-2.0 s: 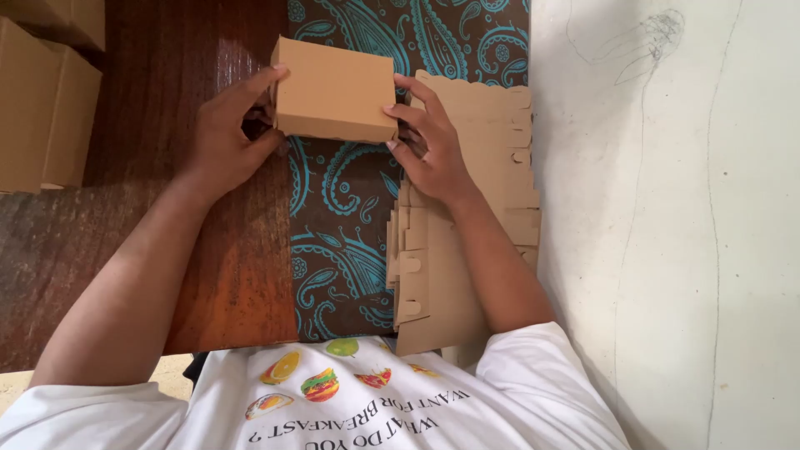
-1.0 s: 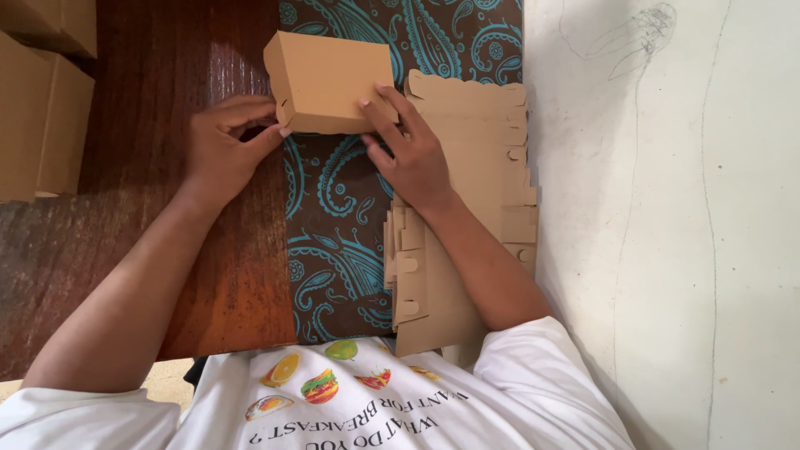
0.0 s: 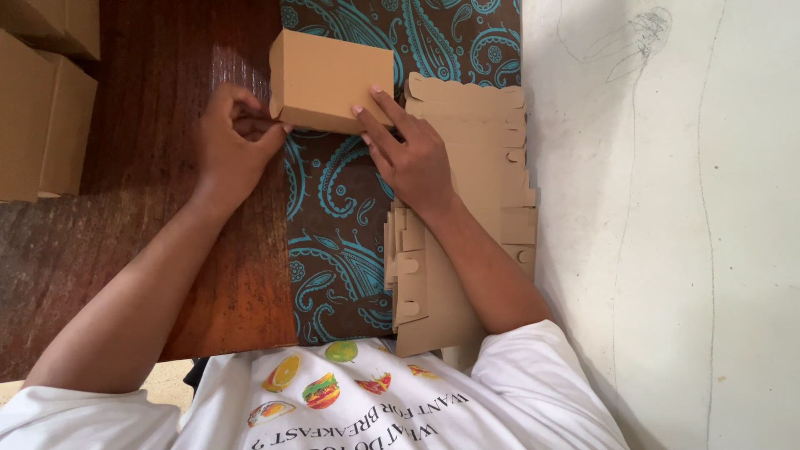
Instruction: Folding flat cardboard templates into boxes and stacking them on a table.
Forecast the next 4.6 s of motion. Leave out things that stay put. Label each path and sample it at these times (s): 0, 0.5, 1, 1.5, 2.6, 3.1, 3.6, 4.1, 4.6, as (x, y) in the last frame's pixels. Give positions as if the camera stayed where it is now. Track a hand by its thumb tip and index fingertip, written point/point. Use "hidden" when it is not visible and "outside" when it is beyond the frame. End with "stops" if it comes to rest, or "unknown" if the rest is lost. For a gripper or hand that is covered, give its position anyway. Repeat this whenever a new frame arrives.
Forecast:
folded cardboard box: (331, 81) (341, 86) (347, 78) (354, 126) hidden hidden hidden hidden hidden
left hand: (283, 127)/(258, 110) (300, 141)/(305, 98) (302, 153)/(302, 100) (326, 174)/(328, 137) outside outside (189, 200)/(184, 166) (288, 248)/(296, 210) (291, 240)/(295, 210)
right hand: (368, 131)/(354, 106) (374, 140)/(375, 110) (383, 134)/(388, 98) (390, 144)/(397, 101) (421, 114)/(409, 71) (418, 120)/(401, 80) (403, 141)/(402, 102) (431, 300)/(445, 232) (400, 288)/(410, 238)

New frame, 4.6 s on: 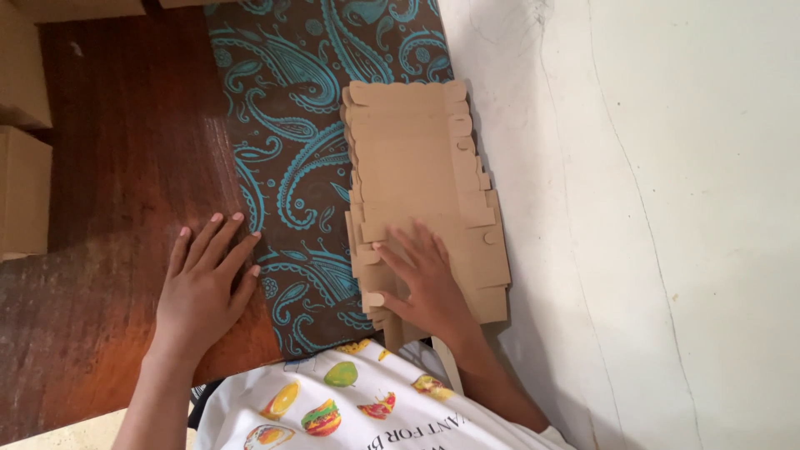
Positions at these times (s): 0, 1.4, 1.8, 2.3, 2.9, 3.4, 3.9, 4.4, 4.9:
flat cardboard box template: (422, 212) (426, 209) (434, 213) (504, 227) (363, 198) (292, 184) (293, 181) (285, 190) (287, 198)
left hand: (254, 265)/(254, 235) (379, 314)/(393, 293) (388, 315)/(398, 278) (385, 317)/(397, 292) (356, 332)/(361, 322) (258, 334)/(284, 320) (264, 153)/(252, 105) (276, 153)/(255, 103) (284, 153)/(258, 94)
right hand: (375, 292)/(375, 241) (447, 286)/(420, 259) (439, 273)/(436, 262) (589, 284)/(601, 267) (324, 250)/(305, 234) (240, 236)/(233, 209) (293, 119)/(299, 89) (283, 122)/(279, 43) (284, 129)/(273, 112)

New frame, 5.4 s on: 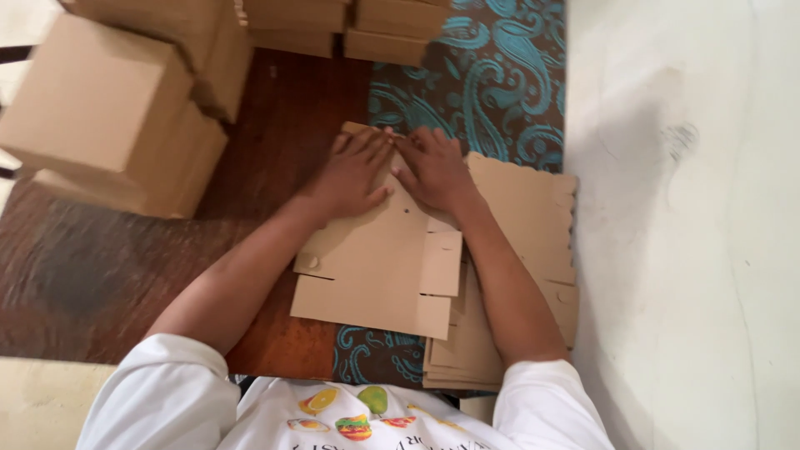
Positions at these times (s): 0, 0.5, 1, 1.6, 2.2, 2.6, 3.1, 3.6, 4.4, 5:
flat cardboard box template: (380, 231) (380, 224) (382, 225) (377, 222) (381, 239) (377, 239) (376, 235) (380, 232) (376, 239) (383, 215)
left hand: (390, 191)/(390, 143) (346, 154)/(347, 134) (404, 286)/(414, 233) (401, 254)/(402, 218) (375, 216)/(383, 190) (375, 212)/(377, 177) (373, 210)/(375, 175) (329, 207)/(324, 165) (352, 255)/(389, 196) (370, 167)/(372, 119)
right hand: (396, 171)/(394, 144) (415, 168)/(416, 143) (428, 145)/(419, 141) (427, 214)/(414, 211) (403, 216)/(404, 206) (384, 207)/(386, 177) (394, 202)/(393, 174) (432, 204)/(440, 184) (499, 169)/(489, 151) (507, 168)/(488, 151)

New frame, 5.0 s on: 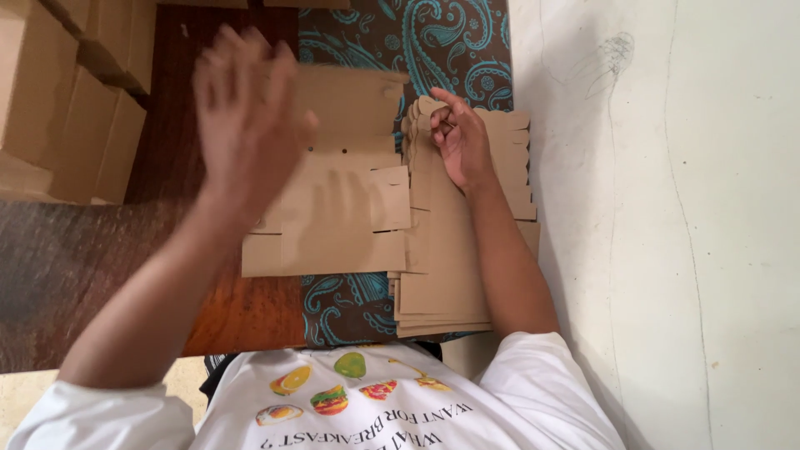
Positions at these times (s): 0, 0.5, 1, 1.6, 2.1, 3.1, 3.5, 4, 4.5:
flat cardboard box template: (328, 175) (328, 161) (327, 148) (325, 147) (324, 147) (318, 149) (311, 136) (314, 149) (318, 147)
left hand: (304, 123)/(293, 65) (343, 270)/(361, 215) (339, 195)/(349, 184) (356, 215)/(378, 204) (346, 244)/(358, 182) (314, 163)/(310, 146) (313, 146)/(320, 105) (361, 197)/(344, 163) (351, 194)/(349, 158)
right hand: (457, 106)/(436, 90) (465, 101)/(439, 87) (472, 99)/(440, 88) (473, 98)/(441, 87) (468, 102)/(439, 88) (460, 100)/(435, 82) (461, 100)/(434, 86) (427, 122)/(416, 98) (368, 189)/(368, 139)

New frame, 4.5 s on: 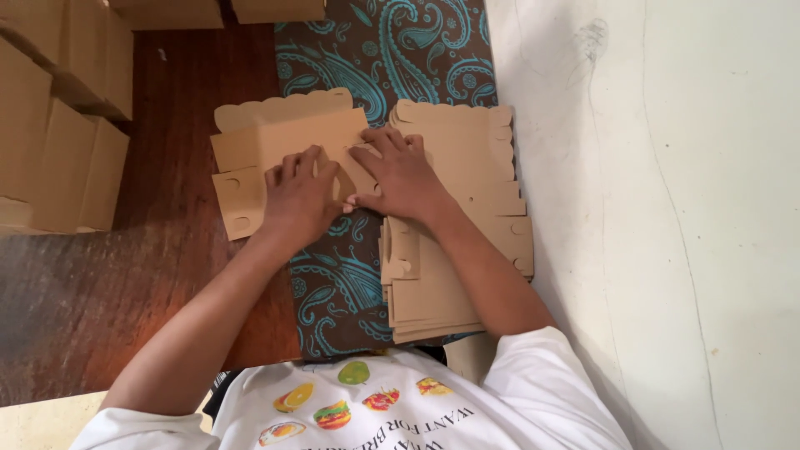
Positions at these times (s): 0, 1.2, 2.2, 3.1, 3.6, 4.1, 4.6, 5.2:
flat cardboard box template: (300, 165) (301, 149) (294, 162) (301, 262) (295, 248) (280, 214) (294, 200) (308, 201)
left hand: (338, 209)/(333, 174) (313, 153)/(297, 90) (277, 98)/(276, 97) (345, 349)/(387, 275) (321, 289)/(356, 240) (274, 128)/(299, 93) (296, 102)/(298, 99) (330, 141)/(315, 106)
right hand: (353, 203)/(349, 154) (349, 200)/(352, 149) (402, 130)/(407, 98) (413, 123)/(421, 95) (410, 127)/(417, 97) (408, 124)/(419, 94) (381, 146)/(379, 125) (339, 104)/(343, 65)

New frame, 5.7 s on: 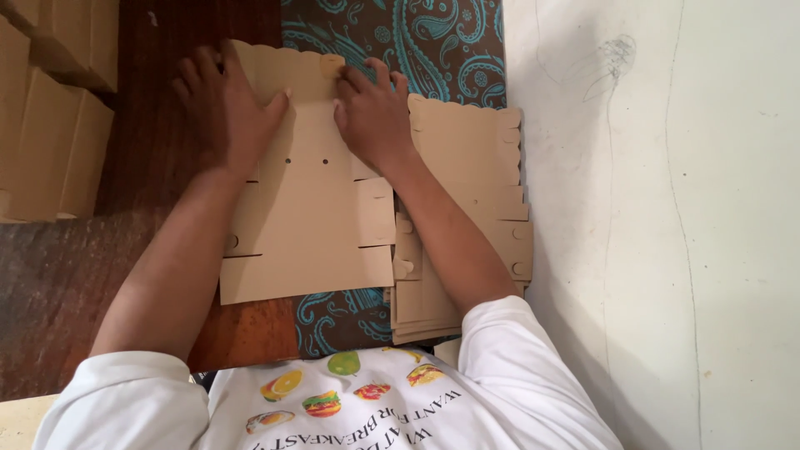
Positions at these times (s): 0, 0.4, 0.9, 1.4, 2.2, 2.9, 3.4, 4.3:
left hand: (281, 93)/(228, 49) (288, 102)/(279, 72) (266, 97)/(269, 80) (242, 104)/(239, 70) (235, 87)/(224, 74) (227, 88)/(237, 73) (261, 106)/(266, 92) (270, 112)/(271, 90)
right hand: (340, 103)/(342, 84) (342, 107)/(338, 76) (342, 107)/(344, 85) (364, 93)/(380, 68) (351, 101)/(353, 88) (343, 82)/(356, 73) (330, 99)/(330, 80) (325, 111)/(319, 93)

